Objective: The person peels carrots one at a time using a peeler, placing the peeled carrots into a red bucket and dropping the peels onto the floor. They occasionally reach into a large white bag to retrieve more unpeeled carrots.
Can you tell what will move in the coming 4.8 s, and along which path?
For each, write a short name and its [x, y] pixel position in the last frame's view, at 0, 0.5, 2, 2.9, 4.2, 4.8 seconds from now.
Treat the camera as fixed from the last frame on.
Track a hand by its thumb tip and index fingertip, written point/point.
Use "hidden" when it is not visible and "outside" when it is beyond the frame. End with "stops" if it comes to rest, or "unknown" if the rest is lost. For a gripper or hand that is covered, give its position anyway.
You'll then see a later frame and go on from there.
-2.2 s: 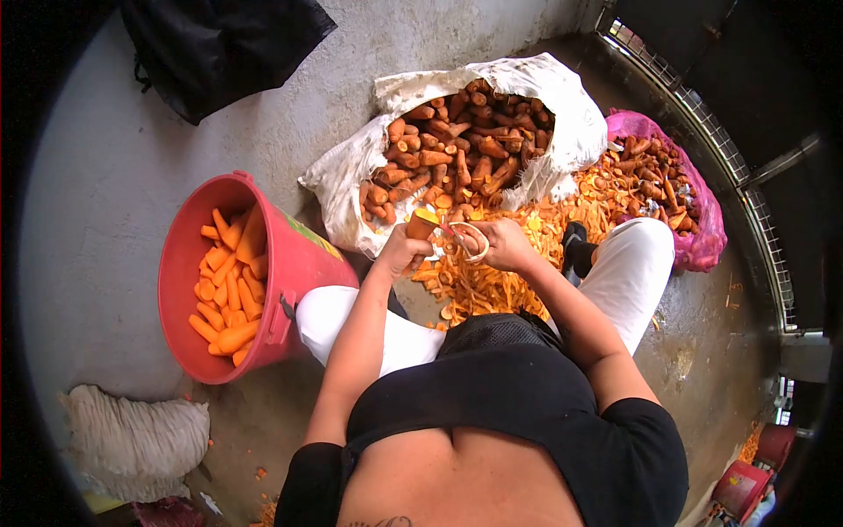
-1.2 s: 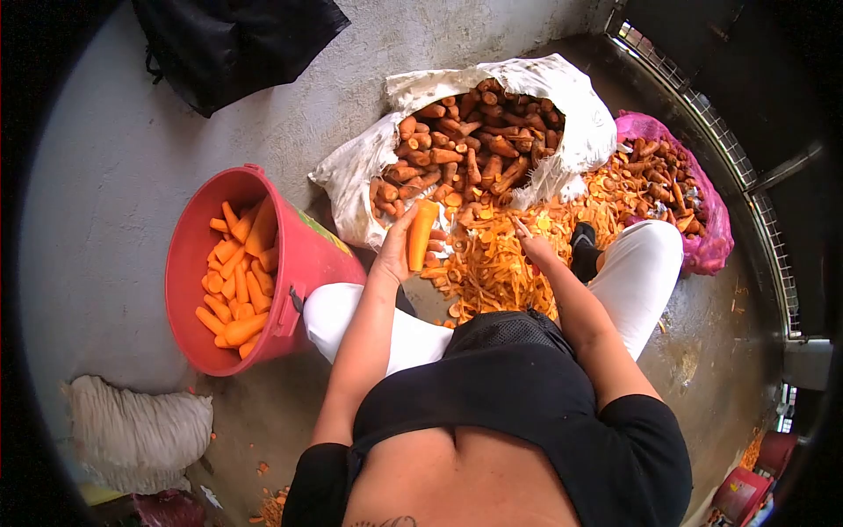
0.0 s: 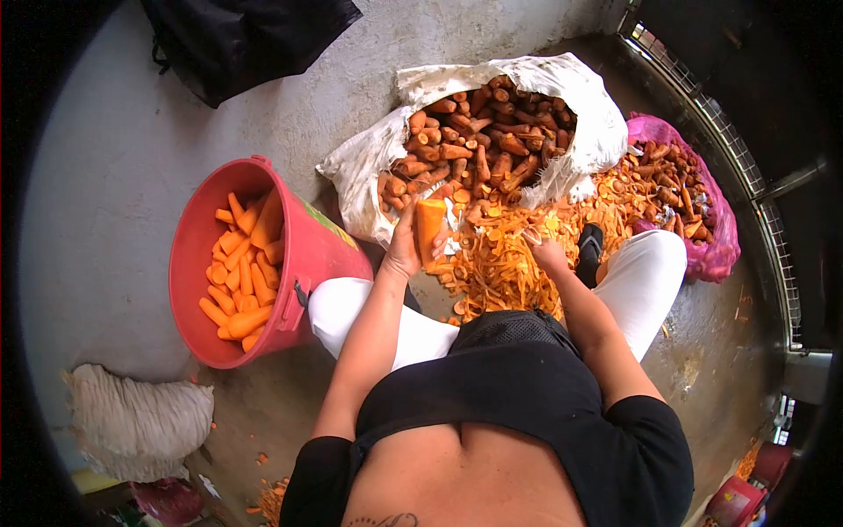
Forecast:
peeled carrot: [429, 231] [432, 231] [433, 237] [439, 235] [462, 243] [463, 248]
white loop peeler: hidden hidden [485, 214] [468, 215] [475, 228] [481, 233]
pink-handled knife: [529, 237] [528, 240] [512, 246] stops
left hand: [412, 195]/[451, 192] [417, 199]/[437, 201] [424, 210]/[445, 224] [430, 212]/[451, 206] [458, 229]/[475, 238] [456, 226]/[472, 237]
right hand: [535, 243]/[540, 251] [528, 242]/[538, 251] [494, 226]/[500, 212] [467, 236]/[467, 215] [475, 223]/[493, 232] [481, 219]/[493, 229]

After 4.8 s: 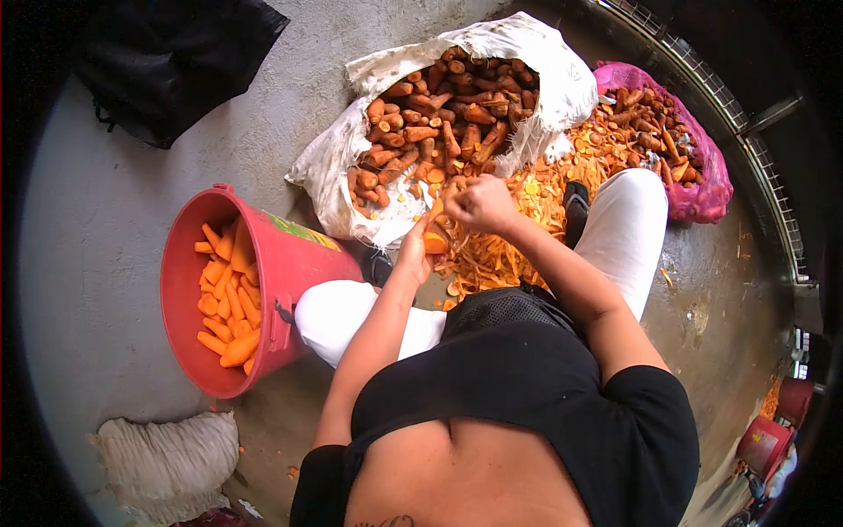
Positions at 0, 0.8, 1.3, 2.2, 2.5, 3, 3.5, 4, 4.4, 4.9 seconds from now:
white loop peeler: [450, 215] [454, 204] [453, 226] [451, 237] [446, 245] [464, 187] [449, 237] [456, 210] [526, 170] [514, 220]
left hand: [425, 213]/[444, 220] [440, 221]/[454, 232] [425, 217]/[444, 219] [423, 220]/[442, 223] [424, 222]/[442, 228] [423, 212]/[448, 221] [424, 219]/[441, 220] [433, 225]/[452, 232] [428, 218]/[460, 219] [414, 215]/[452, 211]
right hand: [447, 201]/[463, 208] [452, 184]/[470, 193] [449, 202]/[461, 209] [448, 205]/[461, 212] [441, 214]/[456, 219] [470, 172]/[478, 187] [446, 208]/[465, 215] [459, 188]/[468, 195] [536, 158]/[541, 175] [504, 222]/[531, 224]

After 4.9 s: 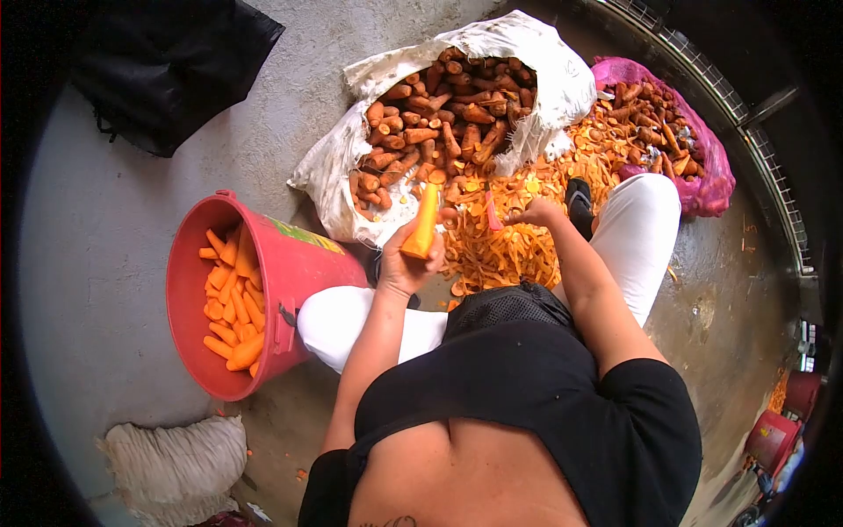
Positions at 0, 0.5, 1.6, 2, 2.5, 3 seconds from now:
white loop peeler: [515, 219] [520, 223] [398, 114] [369, 116] [416, 100] [400, 98]
large unpeeled carrot: hidden hidden hidden hidden [390, 117] [370, 147]
left hand: [412, 216]/[450, 211] [251, 196]/[279, 145] [344, 134]/[357, 132] [345, 136]/[357, 133] [319, 142]/[328, 143] [347, 127]/[389, 132]
right hand: [505, 221]/[533, 222] [510, 227]/[535, 223] [392, 124]/[404, 122] [365, 128]/[378, 107] [412, 105]/[408, 113] [387, 110]/[383, 112]

